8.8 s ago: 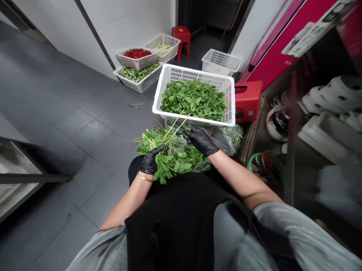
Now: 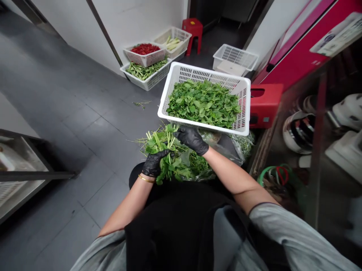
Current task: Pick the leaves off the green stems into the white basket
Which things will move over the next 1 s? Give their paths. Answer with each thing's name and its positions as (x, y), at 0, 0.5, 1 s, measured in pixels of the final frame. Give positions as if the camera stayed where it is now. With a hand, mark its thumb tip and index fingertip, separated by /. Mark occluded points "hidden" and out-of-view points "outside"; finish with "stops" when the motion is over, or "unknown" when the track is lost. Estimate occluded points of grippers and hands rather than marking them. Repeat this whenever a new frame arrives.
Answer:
right hand: (172, 132)/(177, 137) (176, 133)/(180, 135) (182, 129)/(184, 129)

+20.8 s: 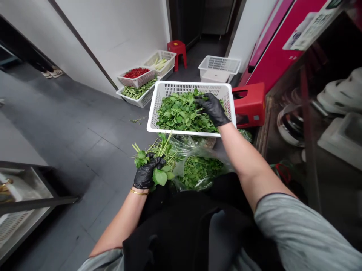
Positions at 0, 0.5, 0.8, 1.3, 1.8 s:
bunch of leafy green stems: (155, 162) (161, 153) (163, 151) (164, 154) (168, 154)
left hand: (161, 159)/(153, 158) (168, 148)/(159, 149) (173, 149)/(165, 148) (167, 145)/(162, 148) (170, 147)/(167, 147)
right hand: (193, 102)/(195, 99) (181, 118)/(183, 126) (173, 134)/(171, 132) (187, 118)/(187, 108) (187, 122)/(185, 118)

